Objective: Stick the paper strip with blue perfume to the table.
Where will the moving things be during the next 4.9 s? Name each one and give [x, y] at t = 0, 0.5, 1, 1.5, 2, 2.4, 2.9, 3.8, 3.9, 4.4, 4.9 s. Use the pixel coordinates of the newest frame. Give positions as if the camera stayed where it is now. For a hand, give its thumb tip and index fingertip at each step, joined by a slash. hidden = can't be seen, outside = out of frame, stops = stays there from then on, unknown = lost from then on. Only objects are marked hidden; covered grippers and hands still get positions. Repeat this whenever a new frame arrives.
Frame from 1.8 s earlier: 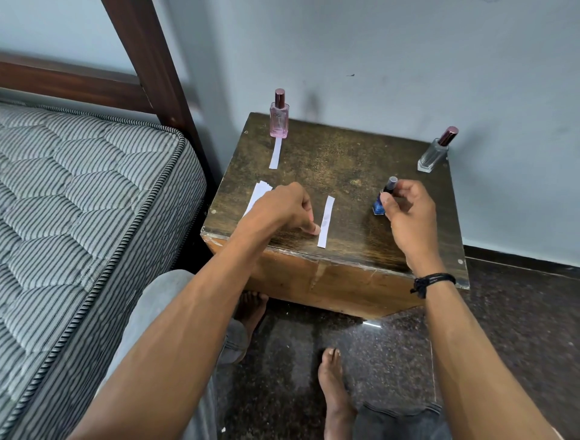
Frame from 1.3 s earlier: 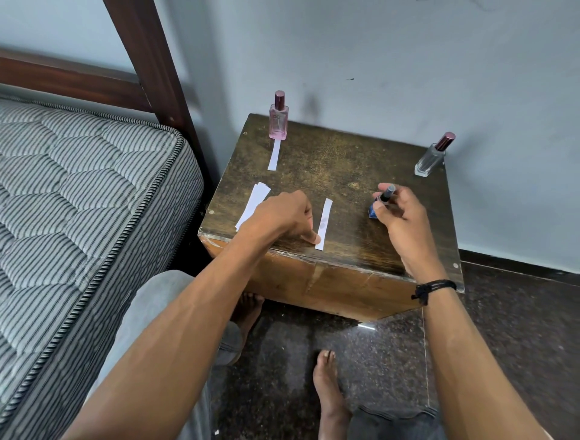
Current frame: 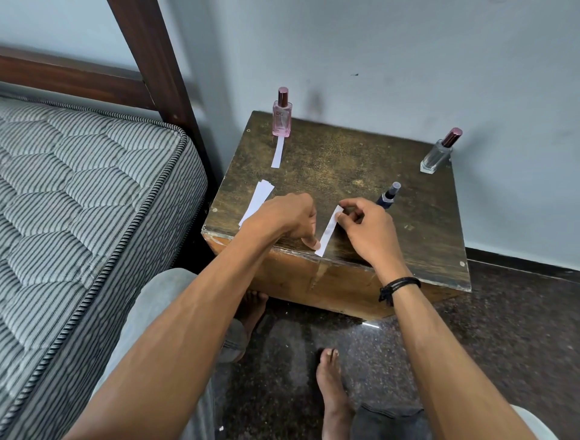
white paper strip: [329, 230] [329, 231] [329, 231] [328, 230] [330, 216] [336, 205] [341, 200] [350, 190] [351, 190] [349, 182] [354, 181]
left hand: [319, 247]/[308, 236] [319, 248]/[309, 235] [319, 247]/[309, 234] [319, 247]/[309, 233] [319, 241]/[310, 227] [321, 228]/[322, 220] [326, 221]/[323, 220] [333, 217]/[328, 217] [333, 216]/[328, 216] [342, 208]/[335, 209] [342, 211]/[339, 211]
right hand: [339, 212]/[339, 204] [342, 207]/[340, 206] [341, 201]/[339, 197] [339, 214]/[332, 202] [344, 193]/[338, 189] [352, 183]/[348, 178] [358, 180]/[355, 173] [372, 172]/[372, 157] [373, 171]/[375, 158] [373, 167]/[376, 156] [380, 163]/[383, 153]

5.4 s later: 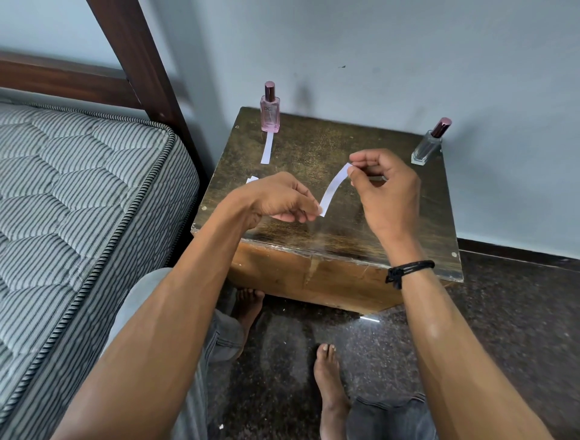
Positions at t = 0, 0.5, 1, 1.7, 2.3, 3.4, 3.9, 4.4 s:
small blue perfume bottle: [369, 198] [369, 198] [369, 198] [369, 198] [369, 198] [369, 198] [376, 192] [376, 187]
white paper strip: [333, 187] [330, 174] [326, 148] [338, 153] [336, 157] stops
left hand: [321, 209]/[319, 214] [315, 201]/[314, 207] [316, 176]/[314, 182] [339, 171]/[331, 172] [333, 174]/[327, 165] [321, 173]/[325, 176] [313, 177]/[319, 184] [317, 189]/[324, 197]
right hand: [353, 169]/[352, 158] [346, 147]/[343, 137] [339, 133]/[336, 123] [347, 146]/[344, 136] [343, 147]/[342, 138] [395, 191]/[390, 182] [366, 208]/[376, 187] [365, 200]/[370, 188]

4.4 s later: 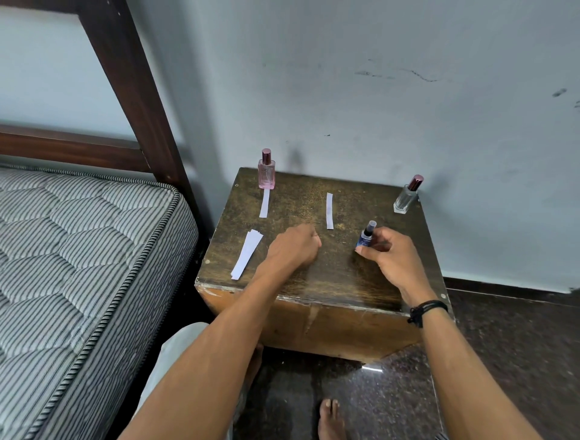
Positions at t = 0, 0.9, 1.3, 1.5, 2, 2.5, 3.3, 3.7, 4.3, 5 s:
small blue perfume bottle: [365, 237] [347, 195] [334, 181] [333, 183] stops
left hand: [312, 240]/[319, 247] [316, 207]/[325, 192] [319, 202]/[330, 183] [317, 203]/[329, 185] [315, 207]/[328, 187] [312, 208]/[323, 190] [316, 211]/[330, 191] [320, 206]/[332, 189] [322, 203]/[333, 190] [302, 218]/[309, 203]
right hand: [356, 248]/[360, 237] [343, 201]/[345, 195] [333, 189]/[332, 183] [330, 190]/[331, 184] [330, 192]/[331, 186] [333, 198]/[336, 185] [350, 230]/[348, 220] [337, 198]/[340, 189] [335, 197]/[335, 193] [338, 271]/[339, 269]

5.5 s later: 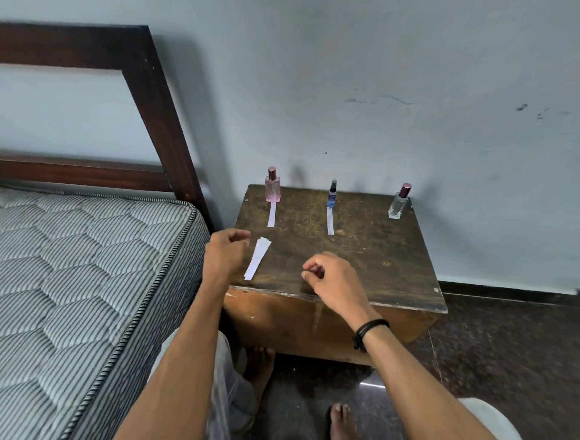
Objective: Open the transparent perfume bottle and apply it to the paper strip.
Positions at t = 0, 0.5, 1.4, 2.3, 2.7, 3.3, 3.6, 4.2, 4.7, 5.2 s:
white paper strip: hidden hidden hidden [251, 259] [276, 242] [336, 236] [344, 233] [362, 250] [356, 270] [356, 270]
left hand: [246, 241]/[251, 235] [240, 251]/[247, 248] [244, 254]/[248, 245] [247, 262]/[252, 249] [264, 239]/[265, 239] [332, 251]/[321, 228] [335, 256]/[326, 234] [317, 240]/[325, 248] [317, 248]/[324, 247] [304, 251]/[325, 252]
right hand: [305, 272]/[304, 269] [263, 273]/[263, 265] [253, 267]/[258, 255] [254, 260]/[253, 255] [284, 244]/[281, 240] [339, 239]/[337, 234] [341, 239]/[347, 233] [364, 255]/[365, 250] [363, 260]/[365, 261] [382, 235]/[385, 239]

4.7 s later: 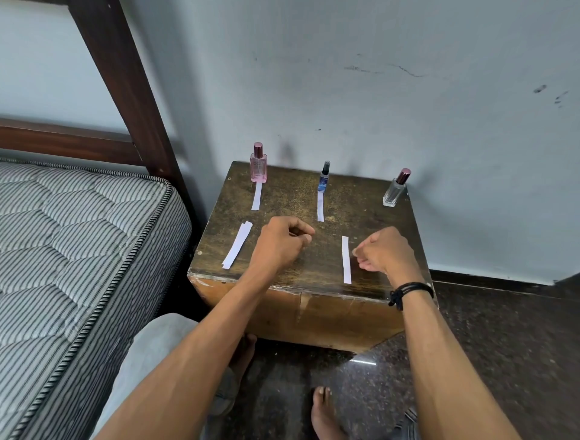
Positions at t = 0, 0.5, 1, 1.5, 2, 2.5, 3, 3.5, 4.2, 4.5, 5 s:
transparent perfume bottle: [393, 192] [393, 192] [395, 191] [395, 191] [394, 195] [363, 226] [342, 229] [338, 229] [354, 223] [367, 216] [397, 227]
metallic pink bottle cap: [403, 176] [403, 176] [404, 176] [403, 176] [402, 181] [371, 208] [345, 204] [302, 188] [300, 234] [299, 236] [297, 239]
left hand: [306, 237]/[313, 236] [291, 240]/[314, 243] [295, 237]/[317, 241] [309, 237]/[319, 239] [319, 238]/[328, 239] [346, 216]/[343, 206] [353, 208]/[348, 198] [310, 191]/[304, 183] [302, 243]/[303, 232] [300, 244]/[302, 232] [321, 248]/[320, 219]
right hand: [354, 250]/[357, 252] [377, 225]/[379, 228] [379, 190]/[405, 189] [381, 189]/[393, 192] [381, 193]/[388, 198] [347, 220]/[354, 227] [327, 229]/[334, 227] [324, 228]/[333, 230] [339, 219]/[348, 213] [353, 211]/[364, 199] [392, 211]/[388, 209]

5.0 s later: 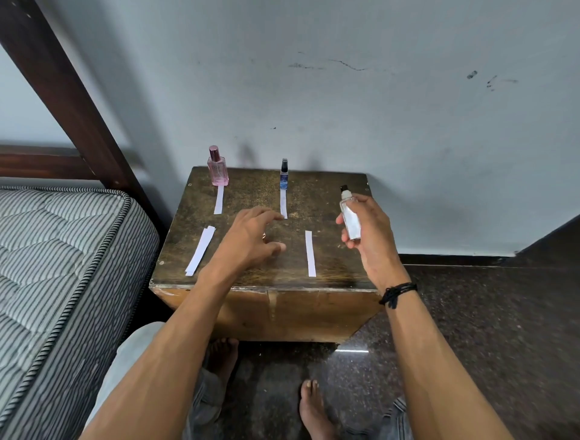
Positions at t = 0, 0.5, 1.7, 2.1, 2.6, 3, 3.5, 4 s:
transparent perfume bottle: [351, 217] [331, 241] [323, 249] [321, 248] [320, 248] [321, 248] [331, 249] [325, 255]
left hand: [283, 245]/[281, 217] [310, 263]/[307, 230] [310, 269]/[302, 218] stops
right hand: [345, 202]/[341, 201] [328, 226]/[324, 210] [315, 248]/[309, 237] [312, 248]/[309, 238] [311, 248]/[309, 239] [312, 246]/[309, 236] [320, 245]/[312, 238] [313, 256]/[307, 245]

